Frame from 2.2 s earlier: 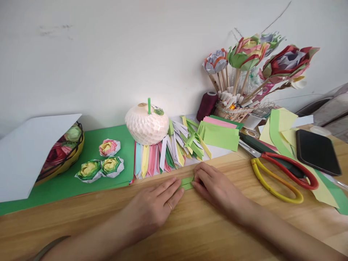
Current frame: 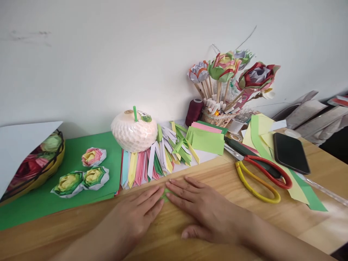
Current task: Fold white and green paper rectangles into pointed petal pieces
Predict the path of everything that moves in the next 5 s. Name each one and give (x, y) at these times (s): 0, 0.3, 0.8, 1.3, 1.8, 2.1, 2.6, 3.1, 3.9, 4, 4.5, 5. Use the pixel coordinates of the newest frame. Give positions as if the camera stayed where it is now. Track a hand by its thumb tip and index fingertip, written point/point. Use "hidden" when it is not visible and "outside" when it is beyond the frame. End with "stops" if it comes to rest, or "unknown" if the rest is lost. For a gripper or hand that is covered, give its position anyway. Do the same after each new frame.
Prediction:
green folded paper strip: (166, 196) (166, 196) (165, 191) (167, 195) (168, 196) (167, 195) (168, 193) (170, 193) (171, 197) (170, 198) (168, 206) hidden
left hand: (148, 210)/(163, 200) (148, 214)/(163, 203) (156, 217)/(163, 201) (154, 210)/(159, 202) (159, 202)/(161, 203) (159, 196)/(159, 202) (156, 189)/(155, 195) (154, 190)/(156, 190) (153, 195)/(154, 201) (154, 196)/(156, 200) (161, 203)/(160, 210) (161, 209)/(164, 212)
right hand: (180, 240)/(164, 195) (182, 239)/(166, 191) (180, 257)/(162, 196) (180, 203)/(171, 188) (178, 203)/(177, 203) (175, 195)/(176, 200) (178, 189)/(176, 194) (180, 186)/(181, 191) (180, 194)/(182, 195) (180, 194)/(182, 195) (171, 205)/(167, 203) (173, 208)/(169, 209)

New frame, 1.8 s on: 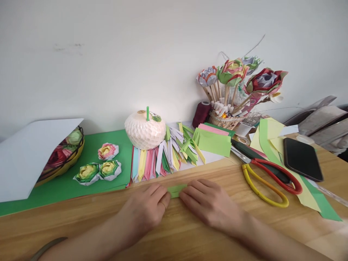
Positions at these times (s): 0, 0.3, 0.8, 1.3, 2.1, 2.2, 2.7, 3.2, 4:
green folded paper strip: (175, 191) (174, 191) (175, 189) (176, 190) (177, 194) (177, 194) (175, 201) hidden hidden
left hand: (167, 196)/(168, 198) (167, 191)/(166, 197) (164, 185)/(163, 191) (161, 186)/(164, 186) (161, 191)/(162, 196) (161, 191)/(163, 195) (169, 196)/(168, 204) (170, 202)/(172, 206) (168, 205)/(173, 205)
right hand: (185, 198)/(183, 200) (182, 191)/(183, 196) (184, 187)/(183, 191) (187, 184)/(188, 189) (187, 192)/(188, 192) (186, 192)/(188, 193) (178, 200)/(174, 198) (180, 202)/(176, 204) (184, 205)/(182, 208)

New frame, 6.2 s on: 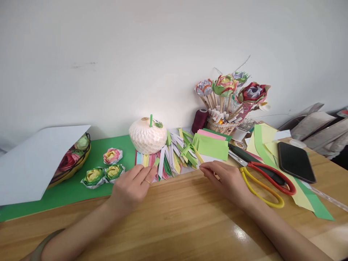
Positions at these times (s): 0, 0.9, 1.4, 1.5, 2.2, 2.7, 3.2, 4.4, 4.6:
green paper rectangle: (213, 148) (213, 148) (213, 148) (214, 149) (180, 197) (178, 193) (179, 191) stops
left hand: (150, 172)/(155, 169) (151, 168)/(153, 158) (155, 178)/(160, 180) (160, 184)/(164, 186) (169, 207)/(174, 204) (170, 202)/(172, 207) (162, 193)/(166, 196) (163, 193)/(165, 203) (163, 193)/(165, 203)
right hand: (203, 168)/(200, 171) (209, 160)/(207, 157) (214, 161)/(219, 161) (216, 162)/(220, 165) (195, 200)/(188, 200) (192, 197)/(190, 201) (195, 190)/(191, 188) (193, 183)/(199, 190) (193, 186)/(198, 189)

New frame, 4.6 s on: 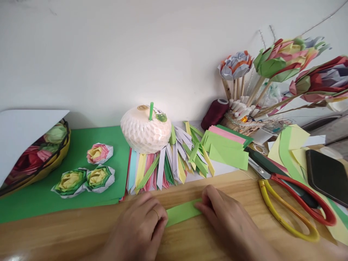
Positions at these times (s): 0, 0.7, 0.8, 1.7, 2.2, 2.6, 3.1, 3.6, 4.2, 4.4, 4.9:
green paper rectangle: (183, 212) (191, 212) (190, 210) (182, 218) (182, 217) (181, 214) (180, 217) (180, 217) (182, 216) (183, 219) (174, 241)
left hand: (161, 211)/(163, 226) (166, 220)/(185, 214) (167, 220)/(184, 212) (170, 243)/(176, 219) (160, 245)/(166, 223) (159, 243)/(164, 223) (156, 247)/(163, 223) (150, 245)/(158, 224) (152, 244)/(160, 223) (154, 244)/(159, 223) (158, 256)/(180, 231)
right hand: (199, 199)/(207, 208) (202, 202)/(205, 211) (202, 198)/(204, 206) outside/(183, 210) outside/(194, 203) outside/(172, 221) outside/(195, 215) outside/(202, 208) (201, 215)/(193, 200) (201, 213)/(191, 200) (200, 244)/(184, 235)

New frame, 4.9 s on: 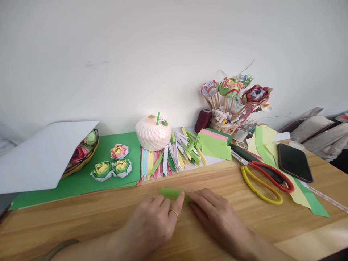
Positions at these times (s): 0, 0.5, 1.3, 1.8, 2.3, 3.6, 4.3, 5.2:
green paper rectangle: (178, 196) (182, 204) (189, 188) (188, 185) (187, 185) (199, 217) stops
left hand: (169, 207)/(182, 194) (178, 203)/(181, 201) (178, 199)/(172, 207) (178, 206)/(175, 212) (176, 205)/(176, 211) (179, 203)/(178, 208) (179, 211)/(184, 203) (179, 206)/(183, 200)
right hand: (196, 203)/(185, 199) (198, 212)/(185, 211) (190, 206)/(188, 211) (190, 198)/(191, 205) (191, 196)/(192, 203) (191, 190)/(187, 187) (193, 192)/(188, 191) (194, 197)/(189, 200)

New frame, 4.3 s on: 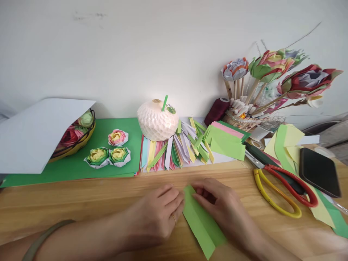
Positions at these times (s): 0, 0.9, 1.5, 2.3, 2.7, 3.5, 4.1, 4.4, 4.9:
green paper rectangle: (202, 220) (201, 224) (200, 225) (202, 225) (202, 225) (200, 225) (197, 202) (192, 193) (189, 189)
left hand: (179, 213)/(186, 203) (180, 207)/(184, 200) (180, 206)/(187, 201) (179, 206)/(184, 200) (178, 207)/(184, 201) (178, 204)/(185, 201) (179, 207)/(183, 206) (185, 219)/(188, 215) (180, 210)/(183, 207)
right hand: (197, 192)/(191, 189) (198, 199)/(191, 200) (198, 202)/(191, 201) (198, 204)/(194, 206) (208, 203)/(192, 197) (221, 215)/(208, 219) (211, 209)/(205, 220) (202, 212)/(194, 215) (200, 206)/(191, 205)

